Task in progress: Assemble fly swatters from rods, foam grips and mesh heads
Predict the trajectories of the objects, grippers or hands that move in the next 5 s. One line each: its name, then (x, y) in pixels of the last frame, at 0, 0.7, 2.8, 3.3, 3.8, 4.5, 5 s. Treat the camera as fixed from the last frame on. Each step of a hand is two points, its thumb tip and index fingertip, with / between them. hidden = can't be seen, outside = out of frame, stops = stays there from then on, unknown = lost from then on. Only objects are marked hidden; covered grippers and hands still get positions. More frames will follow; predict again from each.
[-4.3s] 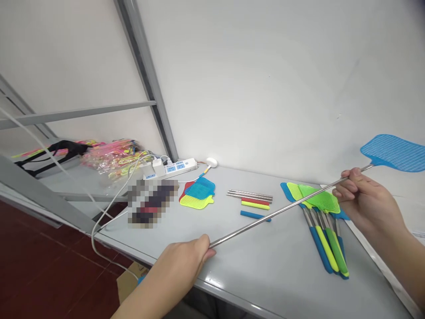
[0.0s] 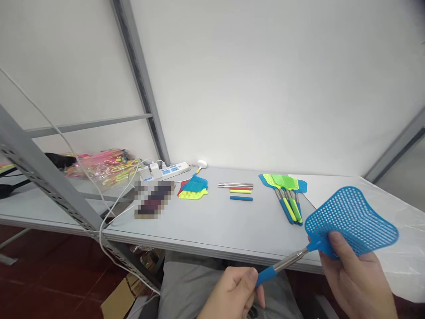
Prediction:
blue telescopic fly swatter: (309, 249) (284, 219) (291, 194) (293, 194) (295, 194) (287, 189) (287, 189)
left hand: (256, 266)/(263, 303) (262, 268)/(265, 264) (229, 216)/(227, 212) (228, 217)/(227, 213) (228, 217)/(226, 213) (228, 218)/(227, 214) (236, 214)/(235, 200)
right hand: (325, 230)/(327, 225) (277, 232)/(273, 243) (292, 196)/(294, 193) (290, 194)/(292, 190) (290, 195)/(291, 190) (287, 187)/(284, 183) (233, 184)/(232, 180)

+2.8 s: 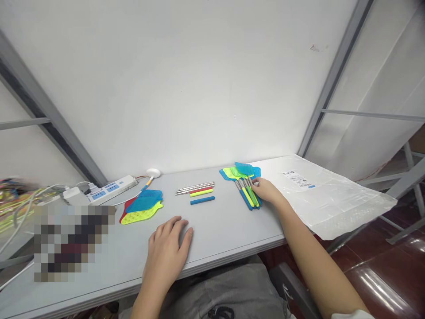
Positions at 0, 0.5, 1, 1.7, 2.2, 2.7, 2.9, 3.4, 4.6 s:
blue foam grip: (203, 200) (203, 200) (203, 200) (203, 200) (203, 200) (208, 203) (208, 206) (162, 219) (179, 286)
telescopic metal rod: (195, 185) (195, 185) (195, 185) (195, 185) (195, 185) (195, 183) (195, 182) (217, 241) (260, 271)
left hand: (189, 229)/(188, 224) (189, 230)/(188, 225) (189, 230)/(188, 225) (189, 231)/(189, 226) (198, 223)/(196, 207) (205, 208)/(206, 203) (205, 209)/(208, 205) (160, 216)/(165, 212) (182, 287)/(190, 280)
right hand: (250, 186)/(252, 182) (248, 184)/(249, 180) (248, 185)/(248, 181) (242, 180)/(240, 176) (193, 190)/(193, 185) unknown

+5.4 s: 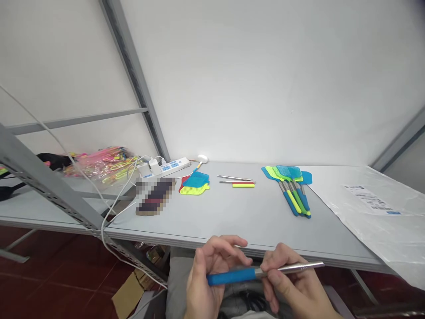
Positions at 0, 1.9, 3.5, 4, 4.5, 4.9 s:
telescopic metal rod: (279, 270) hidden (265, 184) stops
blue mesh swatter head: (197, 180) (196, 181) (305, 158) (293, 165) (290, 166) (286, 166)
right hand: (270, 271)/(267, 277) (195, 183)/(199, 170) (296, 162)/(300, 173) (283, 165)/(281, 178) (282, 164)/(281, 179) (279, 164)/(281, 178)

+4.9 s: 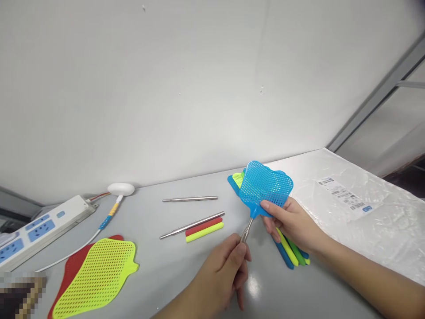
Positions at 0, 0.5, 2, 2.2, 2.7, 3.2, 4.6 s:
blue foam grip: hidden hidden outside outside outside outside (229, 273)
telescopic metal rod: (245, 235) (250, 244) hidden hidden hidden hidden (157, 242)
blue mesh swatter head: (266, 187) (276, 199) (218, 223) (227, 226) (219, 207) (202, 204) outside
left hand: (245, 242)/(250, 262) (251, 248)/(252, 273) (198, 288)/(216, 257) (221, 294)/(226, 251) (221, 284)/(235, 241) (209, 255)/(224, 265) (65, 221)/(113, 218)
right hand: (263, 202)/(270, 229) (263, 218)/(284, 247) outside/(175, 312) (226, 299)/(197, 288) (228, 300)/(199, 285) (236, 289)/(226, 259) (226, 277)/(223, 285)

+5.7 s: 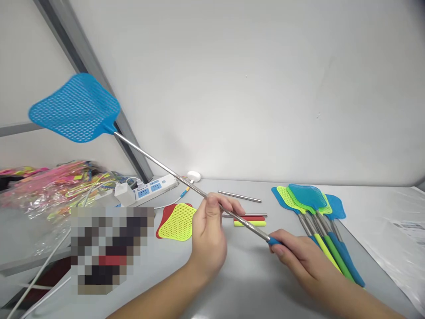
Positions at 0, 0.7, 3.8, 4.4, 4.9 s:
blue foam grip: (274, 243) hidden hidden (258, 271) (294, 252)
telescopic metal rod: (193, 187) (221, 224) (273, 257) (241, 240) (278, 233)
blue mesh swatter head: (76, 108) hidden (184, 195) (213, 191) (244, 186)
left hand: (212, 197)/(230, 211) (136, 167)/(160, 200) (201, 195)/(215, 184) (227, 203)/(246, 193) (253, 215)/(267, 209)

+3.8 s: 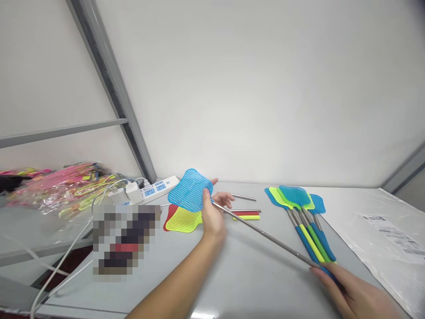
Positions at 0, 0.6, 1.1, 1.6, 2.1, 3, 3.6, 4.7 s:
blue foam grip: hidden (253, 245) (281, 231) hidden hidden hidden hidden hidden
telescopic metal rod: (264, 234) (239, 223) (269, 218) (304, 211) (302, 210) hidden hidden hidden
blue mesh swatter head: (191, 191) (216, 187) (241, 183) (293, 192) (290, 193) stops
yellow foam grip: (247, 218) (247, 218) (247, 218) (247, 218) (247, 218) (249, 218) (268, 232) (260, 227)
telescopic metal rod: (240, 197) (240, 197) (240, 197) (240, 197) (240, 197) (240, 197) (236, 189) (272, 191)
left hand: (208, 188)/(217, 181) (228, 194)/(243, 187) (249, 203)/(259, 201) (254, 211)/(261, 216) (255, 212)/(261, 218) (248, 219)/(246, 220) (268, 238)/(264, 236) (270, 233)/(257, 238)

